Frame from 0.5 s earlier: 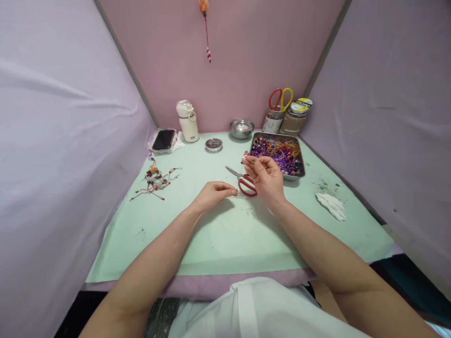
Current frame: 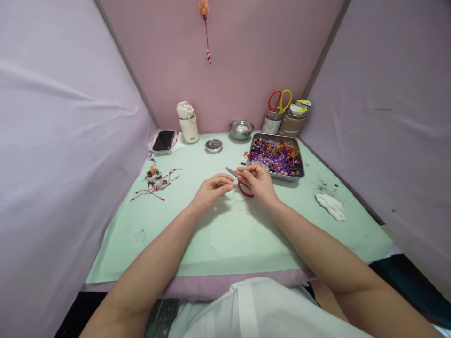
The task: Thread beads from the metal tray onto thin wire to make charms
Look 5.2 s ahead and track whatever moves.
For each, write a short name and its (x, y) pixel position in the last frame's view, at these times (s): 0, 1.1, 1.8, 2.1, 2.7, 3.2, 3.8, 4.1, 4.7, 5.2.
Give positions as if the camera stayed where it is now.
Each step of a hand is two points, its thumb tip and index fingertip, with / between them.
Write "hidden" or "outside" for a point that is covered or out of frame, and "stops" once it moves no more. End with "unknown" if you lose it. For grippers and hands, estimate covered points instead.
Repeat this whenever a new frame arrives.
thin pale green thread: (235, 191) (231, 185) (230, 184) (228, 186) (228, 186) (230, 184) (230, 190) (230, 192) (229, 184) (227, 178)
left hand: (233, 186)/(234, 188) (232, 183)/(231, 182) (230, 182)/(231, 180) (227, 179)/(228, 178) (227, 179)/(227, 179) (229, 179)/(229, 177) (229, 180)/(229, 178) (230, 180)/(228, 180) (228, 182)/(229, 182) (218, 179)/(221, 179)
right hand: (243, 169)/(246, 171) (234, 186)/(234, 180) (233, 183)/(235, 182) (233, 184)/(234, 187) (232, 183)/(232, 184) (236, 179)/(230, 178) (239, 179)/(237, 183) (240, 181)/(240, 185) (229, 185)/(226, 184) (238, 177)/(237, 183)

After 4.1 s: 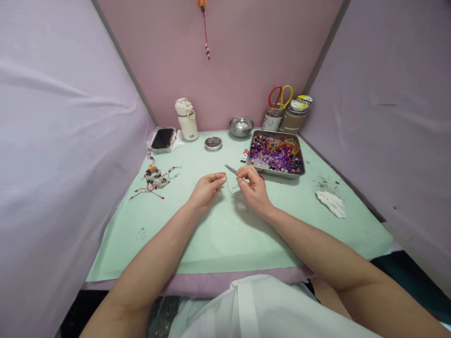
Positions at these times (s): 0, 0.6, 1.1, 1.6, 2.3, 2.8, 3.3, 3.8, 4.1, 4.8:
thin pale green thread: (230, 190) (229, 182) (227, 176) (224, 167) (225, 181) (228, 184) (230, 180) (232, 180) (208, 179) (213, 175)
left hand: (229, 178)/(228, 178) (228, 180)/(229, 180) (218, 177)/(221, 177) (201, 171)/(203, 173) (216, 174)/(214, 166) (233, 178)/(236, 176) (231, 178)/(231, 180) (231, 179)/(231, 182) (208, 165)/(207, 166) (215, 170)/(213, 172)
right hand: (240, 178)/(240, 182) (229, 183)/(226, 182) (238, 175)/(236, 181) (254, 161)/(251, 167) (238, 175)/(241, 177) (231, 183)/(233, 187) (233, 179)/(232, 183) (235, 177)/(235, 181) (253, 161)/(251, 165) (281, 152)/(278, 154)

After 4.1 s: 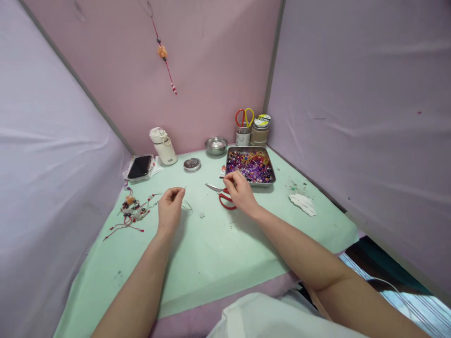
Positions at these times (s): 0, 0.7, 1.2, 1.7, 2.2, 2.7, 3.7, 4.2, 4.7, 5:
thin pale green thread: (187, 203) (192, 198) (194, 198) (194, 198) (197, 200) (201, 203) (204, 201) stops
small clear bead: hidden hidden hidden (231, 174) (208, 194) (208, 197) stops
left hand: (185, 190)/(185, 191) (193, 193)/(192, 195) (194, 194)/(193, 196) (194, 193)/(193, 196) (197, 195)/(197, 197) (202, 198)/(202, 200) (202, 200)/(204, 202) stops
right hand: (226, 179)/(225, 184) (252, 166)/(250, 168) (235, 174)/(232, 177) (235, 173)/(232, 174) (210, 195)/(209, 194) (209, 199)/(209, 195) stops

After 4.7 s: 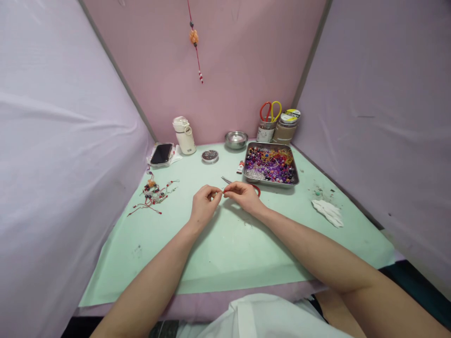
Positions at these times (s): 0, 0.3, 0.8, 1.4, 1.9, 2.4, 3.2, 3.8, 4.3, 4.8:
thin pale green thread: (222, 192) (222, 193) (222, 193) (222, 194) (221, 193) (222, 194) (224, 187) (228, 181) (229, 189) (224, 195)
left hand: (220, 193)/(221, 194) (220, 193)/(222, 195) (220, 193)/(222, 195) (223, 193)/(223, 195) (219, 191)/(221, 194) (222, 192)/(222, 195) (218, 187)/(217, 190) (211, 188)/(213, 190) (218, 192)/(216, 192) (223, 194)/(221, 193)
right hand: (225, 194)/(225, 191) (225, 194)/(225, 191) (225, 195)/(225, 192) (225, 194)/(224, 193) (226, 192)/(225, 192) (225, 193)/(224, 192) (233, 184)/(233, 188) unknown

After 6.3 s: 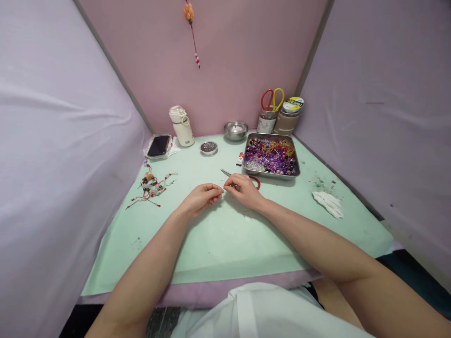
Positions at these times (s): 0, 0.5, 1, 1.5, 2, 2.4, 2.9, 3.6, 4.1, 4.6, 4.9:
left hand: (224, 191)/(223, 192) (220, 185)/(218, 189) (220, 193)/(223, 195) (221, 189)/(223, 189) (223, 190)/(227, 189) (223, 190)/(228, 189) (221, 186)/(222, 186) (223, 188)/(225, 189) (219, 183)/(220, 184) (221, 188)/(225, 187) (221, 188)/(224, 188)

